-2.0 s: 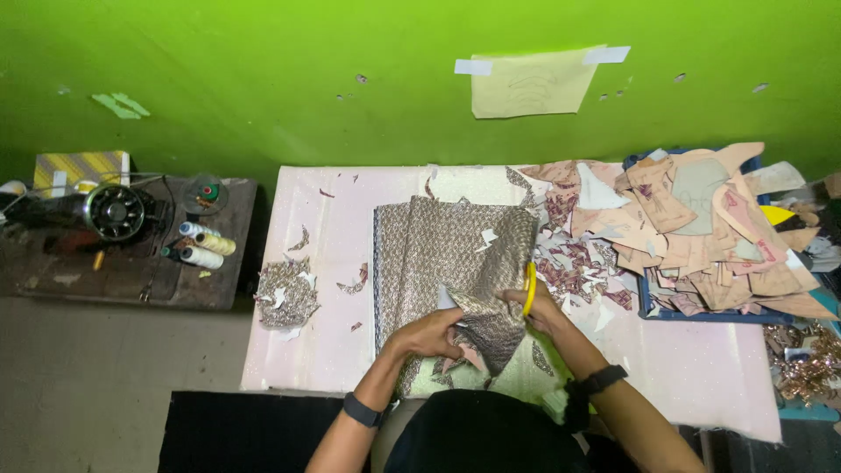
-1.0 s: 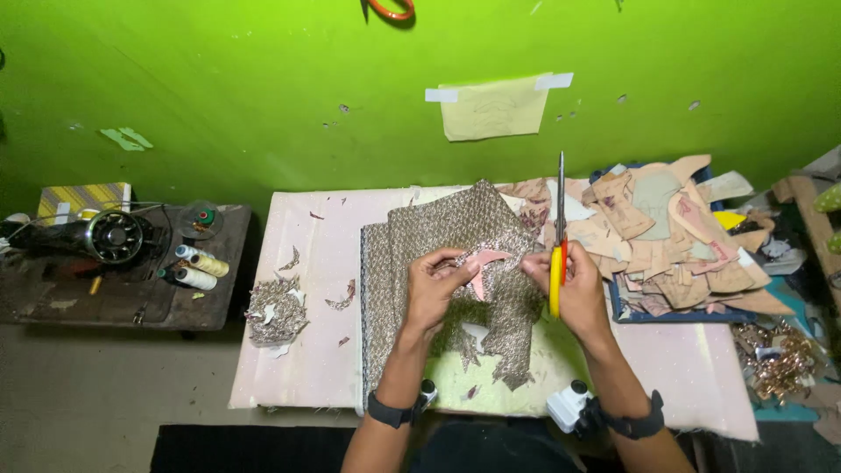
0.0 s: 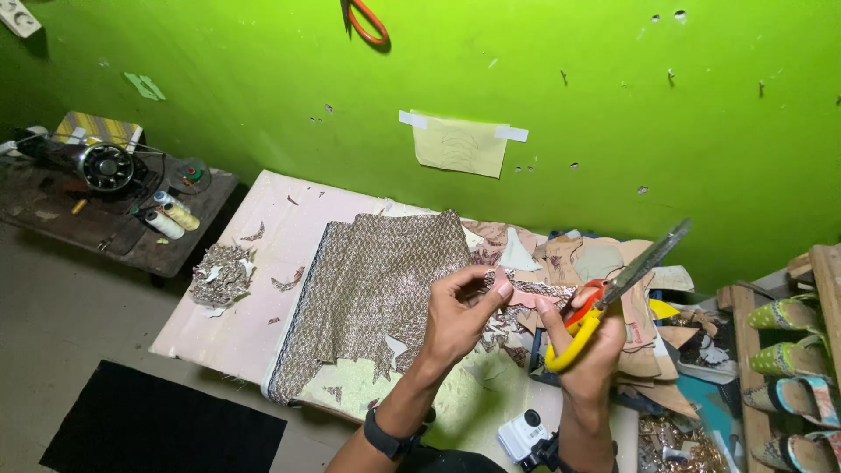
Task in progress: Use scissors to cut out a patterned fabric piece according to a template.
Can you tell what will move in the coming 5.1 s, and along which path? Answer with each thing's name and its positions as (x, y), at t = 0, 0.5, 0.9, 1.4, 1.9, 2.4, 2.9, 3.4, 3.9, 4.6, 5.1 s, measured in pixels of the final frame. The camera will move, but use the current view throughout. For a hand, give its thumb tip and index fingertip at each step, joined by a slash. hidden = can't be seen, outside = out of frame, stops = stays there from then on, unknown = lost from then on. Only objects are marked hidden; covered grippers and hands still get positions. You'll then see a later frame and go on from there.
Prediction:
scissors with yellow and orange handles: (601, 302) (620, 298) (635, 310) (633, 319) (634, 323) (630, 329) (635, 324) (646, 318) (647, 314) (642, 326) (609, 321)
pink template with patterned fabric piece: (524, 293) (537, 287) (533, 297) (529, 305) (519, 301) (518, 305) (522, 295) (530, 278) (536, 271) (534, 279) (519, 264)
left hand: (506, 287)/(508, 279) (508, 284)/(505, 271) (505, 293)/(506, 276) (493, 299)/(497, 286) (491, 298)/(478, 278) (502, 304)/(490, 291) (512, 288)/(504, 276) (534, 292)/(523, 269) (537, 286)/(531, 269) (535, 295)/(527, 272) (522, 282)/(512, 259)
right hand: (540, 304)/(572, 305) (548, 292)/(585, 292) (548, 296)/(586, 294) (547, 306)/(581, 300) (545, 307)/(579, 303) (541, 311)/(574, 307) (546, 312)/(580, 307) (559, 301)/(594, 301) (562, 303)/(593, 301) (558, 314)/(587, 309) (559, 330)/(580, 325)

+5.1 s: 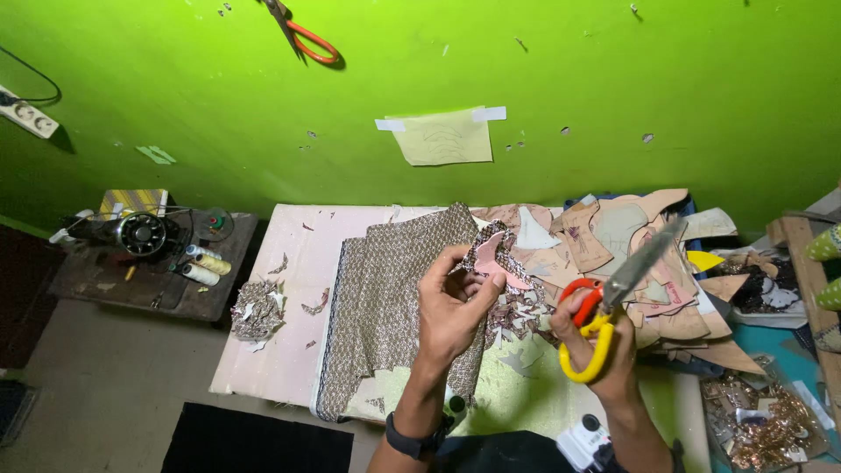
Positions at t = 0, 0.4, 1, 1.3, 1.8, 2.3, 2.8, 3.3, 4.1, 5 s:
scissors with yellow and orange handles: (607, 300) (573, 355) (558, 358) (556, 358) (557, 359) (560, 360) (557, 360) (557, 359) (552, 354) (555, 361)
pink template with patterned fabric piece: (494, 259) (490, 252) (493, 266) (495, 270) (498, 273) (496, 273) (499, 279) (498, 280) (508, 293) (484, 283)
left hand: (500, 277)/(487, 255) (496, 271)/(480, 249) (498, 284)/(489, 260) (500, 288)/(491, 262) (502, 293)/(489, 266) (500, 293)/(487, 267) (502, 300)/(492, 273) (501, 303)/(489, 273) (511, 315)/(486, 282) (487, 302)/(468, 265)
right hand: (555, 318)/(577, 309) (558, 366)/(562, 349) (562, 381)/(540, 361) (560, 380)/(538, 362) (561, 382)/(543, 363) (560, 386)/(561, 379) (547, 383)/(552, 366) (545, 391)/(560, 374) (546, 391)/(548, 354) (554, 392)/(540, 357)

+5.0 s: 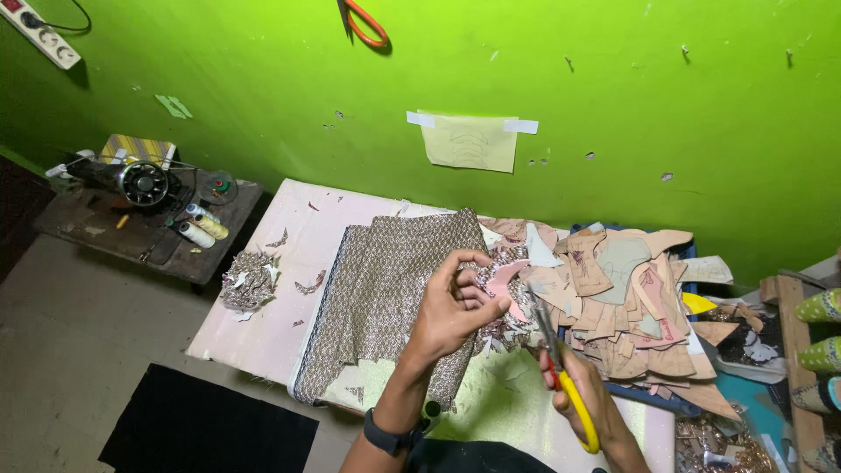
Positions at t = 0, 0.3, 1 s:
scissors with yellow and orange handles: (560, 371) (599, 339) (598, 323)
pink template with patterned fabric piece: (505, 282) (513, 302) (523, 341)
left hand: (506, 302)/(491, 263) (512, 321)/(502, 288) (518, 338)/(518, 327)
right hand: (558, 399)/(542, 366) (579, 348)/(571, 335) (545, 326)/(568, 323)

